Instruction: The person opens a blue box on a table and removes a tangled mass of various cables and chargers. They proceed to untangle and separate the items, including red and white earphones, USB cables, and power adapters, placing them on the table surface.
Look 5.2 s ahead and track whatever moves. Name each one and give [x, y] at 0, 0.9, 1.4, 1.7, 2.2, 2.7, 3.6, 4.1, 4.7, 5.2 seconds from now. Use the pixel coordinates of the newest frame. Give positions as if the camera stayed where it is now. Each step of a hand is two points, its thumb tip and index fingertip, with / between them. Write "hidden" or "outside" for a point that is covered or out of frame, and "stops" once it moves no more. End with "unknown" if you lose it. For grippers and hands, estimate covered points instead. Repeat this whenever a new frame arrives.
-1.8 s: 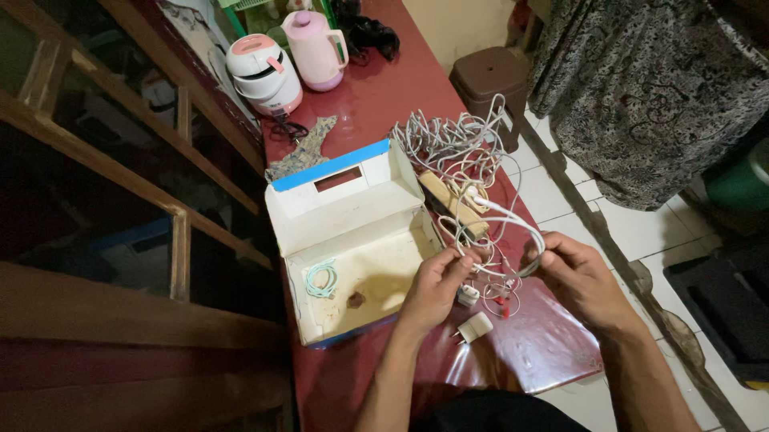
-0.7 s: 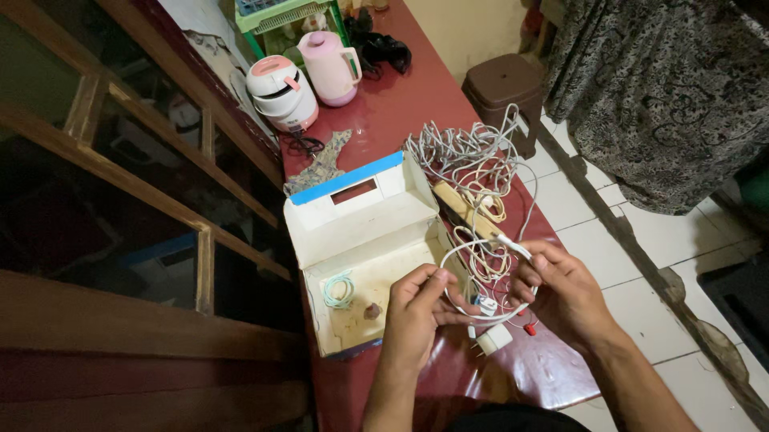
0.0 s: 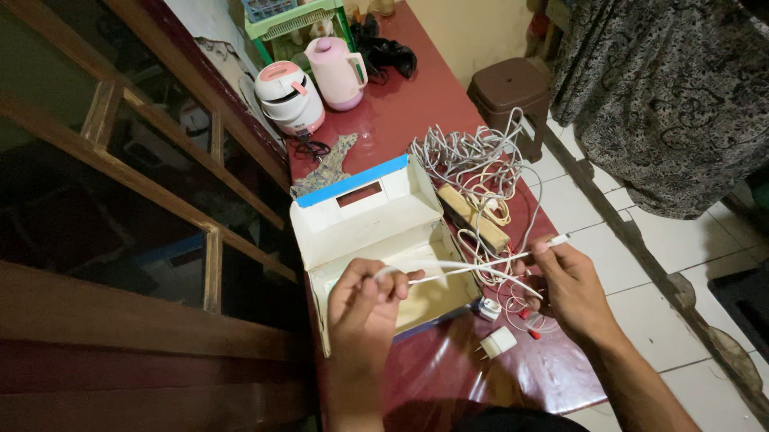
white USB cable: [463, 268] [480, 302] [483, 316] [495, 300] [456, 303] [452, 293] [463, 300] [462, 280] [457, 286] [457, 286]
left hand: [373, 276]/[384, 283] [450, 332]/[448, 346] [448, 310]/[455, 315] [457, 287]/[465, 278] [428, 269]/[442, 273] [436, 278]/[441, 266] [443, 288]/[446, 292] [428, 284]/[439, 289] [418, 276]/[435, 282] [407, 271]/[423, 277]
right hand: [542, 242]/[524, 262] [583, 233]/[562, 232] [502, 312]/[492, 320] [485, 296]/[476, 308] [520, 261]/[504, 259] [476, 300]/[464, 258] [490, 279]/[492, 270] [504, 269]/[501, 259] [487, 291]/[475, 287] [487, 294]/[478, 289]

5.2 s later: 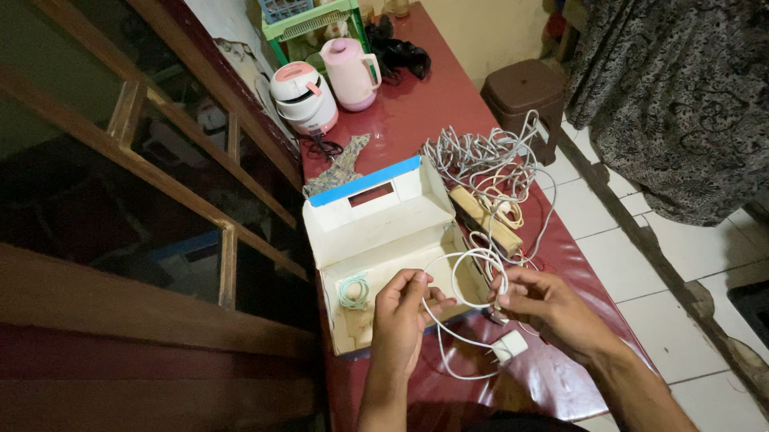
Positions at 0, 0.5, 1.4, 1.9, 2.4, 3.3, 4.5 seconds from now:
white USB cable: [471, 290] [477, 270] [463, 268] [424, 274] [436, 294] [456, 305] [466, 296]
left hand: [421, 274]/[436, 280] [448, 287]/[463, 283] [444, 279]/[453, 259] [397, 273]/[394, 248] [400, 278]/[401, 255] [415, 276]/[426, 256] [464, 283]/[468, 261]
right hand: [501, 299]/[492, 293] [497, 286]/[487, 287] [464, 320]/[455, 312] [517, 297]/[518, 301] [599, 250]/[581, 245] [531, 268]/[514, 267] [476, 283]/[469, 270]

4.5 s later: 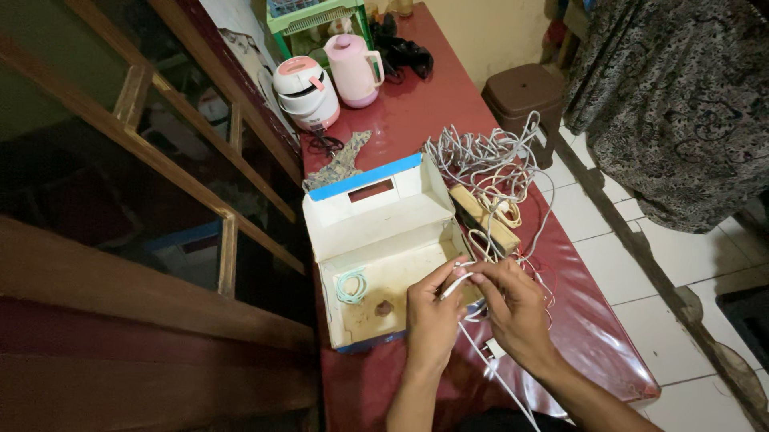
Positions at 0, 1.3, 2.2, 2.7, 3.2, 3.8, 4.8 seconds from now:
white USB cable: [466, 290] [438, 320] [490, 276] [486, 277] [489, 280] [480, 277] [464, 277]
left hand: [465, 277]/[469, 257] [412, 289]/[424, 282] [453, 270]/[462, 260] [475, 276]/[486, 267] [488, 281]/[481, 258] [462, 264]/[477, 277] [451, 266]/[461, 271]
right hand: [476, 278]/[470, 265] [718, 197]/[707, 191] [503, 265]/[483, 258] [505, 277]/[496, 290] [510, 281]/[495, 282] [506, 262]/[501, 285] [494, 267]/[467, 270]

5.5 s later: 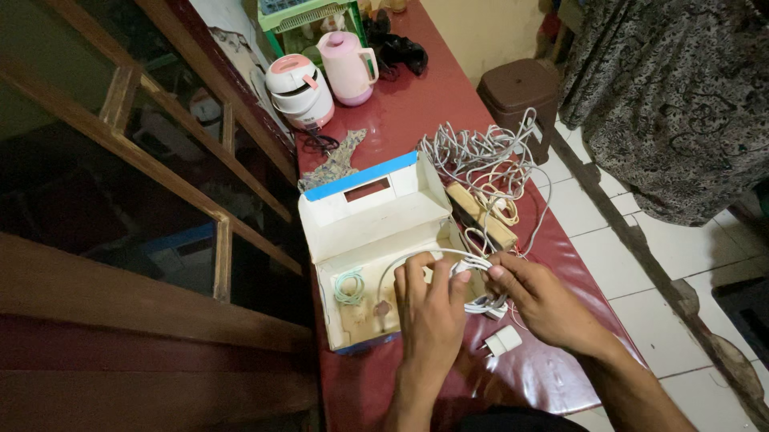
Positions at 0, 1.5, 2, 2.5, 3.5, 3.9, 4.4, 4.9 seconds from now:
white USB cable: [473, 276] [449, 271] [459, 277] [465, 294] [443, 303] [446, 303] [442, 290] [448, 289]
left hand: [467, 274]/[452, 263] [427, 260]/[442, 256] [446, 264]/[456, 262] [458, 271]/[469, 273] [440, 283]/[443, 286] [441, 287]/[434, 272] [422, 281]/[419, 277] [433, 294]/[424, 290]
right hand: [493, 272]/[494, 289] [502, 269]/[488, 259] [485, 282]/[485, 271] [490, 278]/[467, 263] [462, 295]/[451, 285] [464, 296]/[451, 288] [461, 296]/[450, 287] [464, 285]/[460, 279]

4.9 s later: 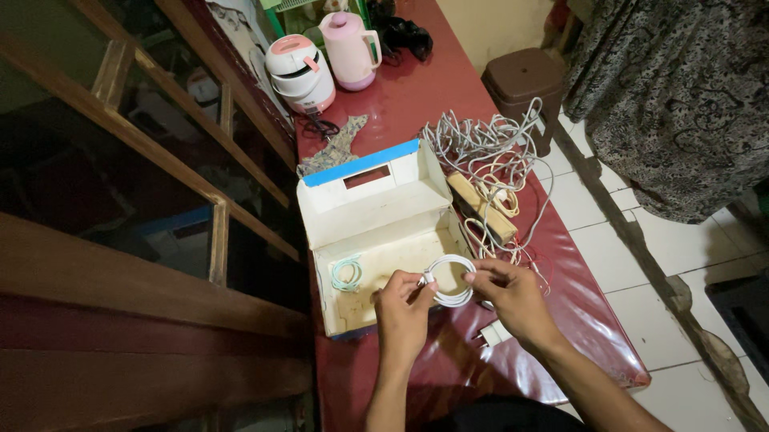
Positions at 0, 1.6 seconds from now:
white USB cable: [451, 280] [349, 273]
red and white earphones: [535, 272] [529, 301]
left hand: [435, 284]/[426, 280] [345, 279]/[341, 285]
right hand: [467, 276]/[463, 269] [556, 284]/[555, 271]

